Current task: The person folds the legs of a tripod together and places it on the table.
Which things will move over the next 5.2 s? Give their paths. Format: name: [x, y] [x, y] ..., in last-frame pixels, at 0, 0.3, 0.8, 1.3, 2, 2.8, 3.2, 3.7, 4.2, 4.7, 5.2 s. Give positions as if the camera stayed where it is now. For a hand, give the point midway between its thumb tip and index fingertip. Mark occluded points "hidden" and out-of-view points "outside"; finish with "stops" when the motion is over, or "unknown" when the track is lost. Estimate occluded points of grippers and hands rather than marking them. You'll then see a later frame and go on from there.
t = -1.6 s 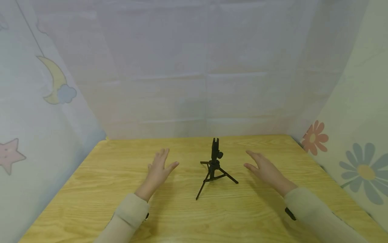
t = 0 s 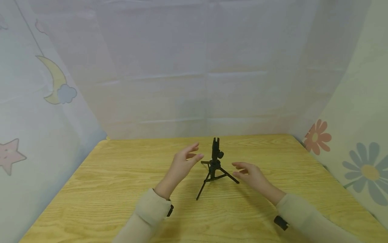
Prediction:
left hand: [206, 149] [209, 148] [217, 146] [221, 143] [224, 141] [222, 142] [220, 143] [220, 143] [218, 142] stops
right hand: [237, 170] [234, 172] [231, 172] [230, 172] [228, 175] [226, 175] [223, 175] [224, 175] [221, 173] [220, 172] [218, 173]

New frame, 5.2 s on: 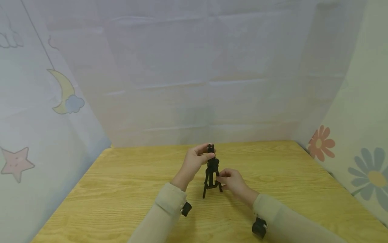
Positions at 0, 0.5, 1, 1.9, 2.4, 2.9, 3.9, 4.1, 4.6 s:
left hand: [218, 149] [217, 148] [217, 149] [212, 150] [209, 166] [214, 170] [212, 170] stops
right hand: [220, 179] [219, 179] [220, 180] [222, 181] [225, 187] [222, 190] stops

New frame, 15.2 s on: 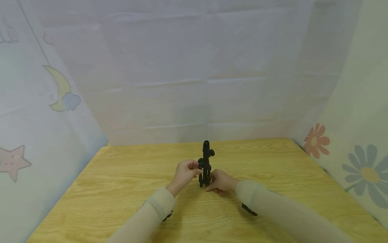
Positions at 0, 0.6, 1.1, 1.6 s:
left hand: [207, 171] [206, 170] [206, 168] [207, 150]
right hand: [211, 190] [210, 187] [209, 179] [208, 181]

